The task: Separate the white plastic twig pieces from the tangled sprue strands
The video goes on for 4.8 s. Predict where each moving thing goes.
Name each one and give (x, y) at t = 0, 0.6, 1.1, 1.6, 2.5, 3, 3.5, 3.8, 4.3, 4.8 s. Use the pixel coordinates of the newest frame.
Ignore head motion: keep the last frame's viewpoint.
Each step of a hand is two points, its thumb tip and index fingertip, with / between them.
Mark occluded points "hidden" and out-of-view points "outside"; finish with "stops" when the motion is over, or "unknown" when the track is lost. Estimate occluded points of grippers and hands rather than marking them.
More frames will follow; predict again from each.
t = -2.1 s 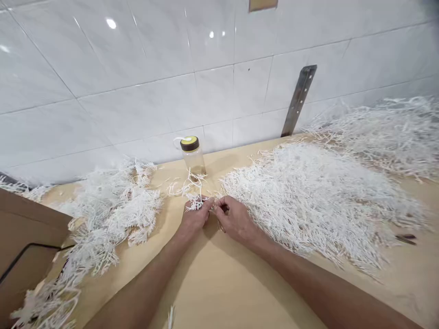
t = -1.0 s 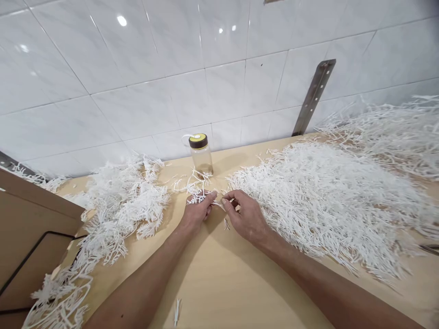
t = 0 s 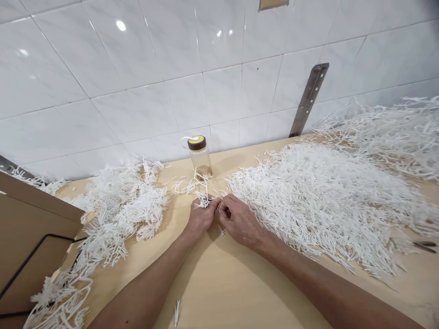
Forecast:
white plastic sprue strand with twigs: (199, 190) (195, 189) (198, 190) (193, 188) (197, 191) (199, 190) (202, 191) (209, 192) (216, 193) (214, 192)
left hand: (220, 197)/(218, 207) (217, 192)/(211, 202) (221, 196)/(216, 207) (210, 190)/(206, 201) (216, 195)/(214, 202) (218, 197)/(217, 201) (216, 198)/(217, 193) (219, 206)/(221, 192) (221, 214)/(226, 190) (217, 209)/(216, 185)
right hand: (224, 212)/(224, 216) (221, 208)/(220, 201) (222, 208)/(224, 216) (209, 230)/(209, 236) (223, 210)/(219, 212) (223, 211)/(220, 214) (223, 203)/(222, 208) (220, 202)/(220, 209) (224, 196)/(227, 211) (224, 198)/(223, 207)

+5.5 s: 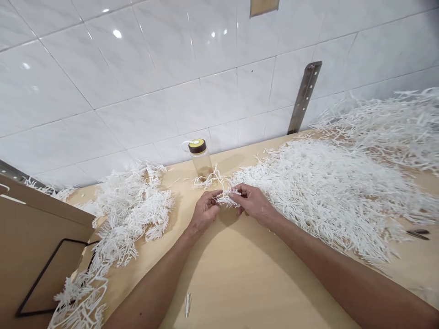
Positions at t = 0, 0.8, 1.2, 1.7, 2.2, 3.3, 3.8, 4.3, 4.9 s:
white plastic sprue strand with twigs: (219, 189) (217, 191) (215, 194) (201, 193) (199, 200) (202, 200) (201, 197) (202, 193) (197, 196)
right hand: (228, 196)/(231, 197) (229, 193)/(235, 207) (228, 192)/(229, 193) (230, 186)/(230, 199) (227, 194)/(230, 202) (228, 204)/(230, 202) (228, 204)/(230, 205) (227, 205)/(228, 205) (226, 198)/(227, 201)

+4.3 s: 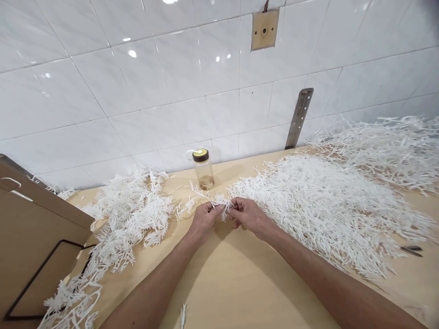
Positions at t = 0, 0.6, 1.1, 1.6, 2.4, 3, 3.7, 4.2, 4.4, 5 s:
white plastic sprue strand with twigs: (204, 199) (199, 201) (200, 202) (200, 205) (202, 200) (204, 200) (199, 206) stops
right hand: (227, 212)/(229, 212) (227, 205)/(227, 208) (229, 207)/(227, 210) (230, 206)/(227, 206) (231, 206)/(227, 209) (237, 202)/(234, 205) (227, 209)/(227, 213) (231, 212)/(228, 213) (230, 211)/(227, 213) (237, 207)/(237, 209)

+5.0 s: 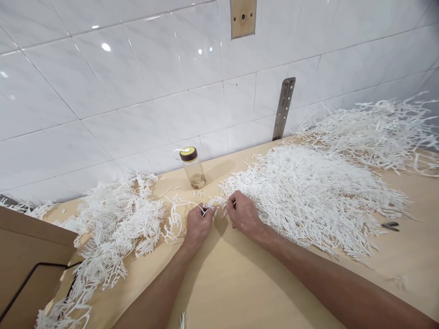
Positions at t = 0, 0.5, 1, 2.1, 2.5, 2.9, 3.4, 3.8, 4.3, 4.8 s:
left hand: (215, 207)/(211, 217) (214, 203)/(213, 210) (214, 205)/(212, 213) (214, 204)/(213, 212) (214, 206)/(213, 213) (215, 205)/(213, 212) (205, 197)/(214, 198) (214, 202)/(219, 211) (214, 205)/(213, 215) (216, 206)/(213, 217)
right hand: (230, 204)/(230, 207) (218, 207)/(215, 212) (218, 209)/(220, 214) (216, 208)/(218, 214) (218, 212)/(221, 215) (222, 210)/(224, 210) (225, 202)/(223, 204) (218, 205)/(222, 213) (222, 206)/(220, 211) (222, 206)/(218, 210)

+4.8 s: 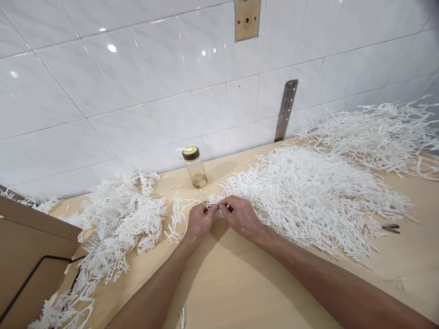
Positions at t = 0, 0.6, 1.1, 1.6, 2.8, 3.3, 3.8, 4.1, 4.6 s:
right hand: (223, 205)/(219, 209) (233, 199)/(231, 202) (219, 207)/(220, 212) (225, 209)/(223, 214) (231, 201)/(229, 203) (222, 206)/(220, 208) (223, 209)/(220, 213) (223, 210)/(222, 214) (226, 207)/(226, 211)

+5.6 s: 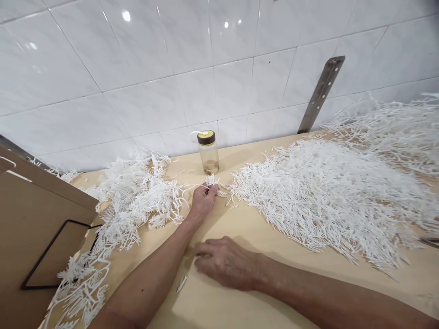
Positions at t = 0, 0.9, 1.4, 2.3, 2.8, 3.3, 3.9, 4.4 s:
white plastic sprue strand with twigs: (192, 190) (189, 187) (191, 185) (199, 191) (200, 192) (201, 192) (200, 197) (200, 196)
left hand: (219, 184)/(216, 194) (217, 182)/(214, 191) (220, 183)/(217, 190) (230, 189)/(224, 200) (230, 191)/(224, 202) (232, 186)/(226, 198) (230, 190)/(228, 200) (232, 192)/(227, 202)
right hand: (203, 262)/(205, 269) (212, 231)/(214, 211) (215, 222)/(206, 213) (236, 192)/(230, 191) (232, 194)/(229, 192) (231, 192)/(233, 193) (232, 196)/(231, 200) (232, 198)/(233, 203)

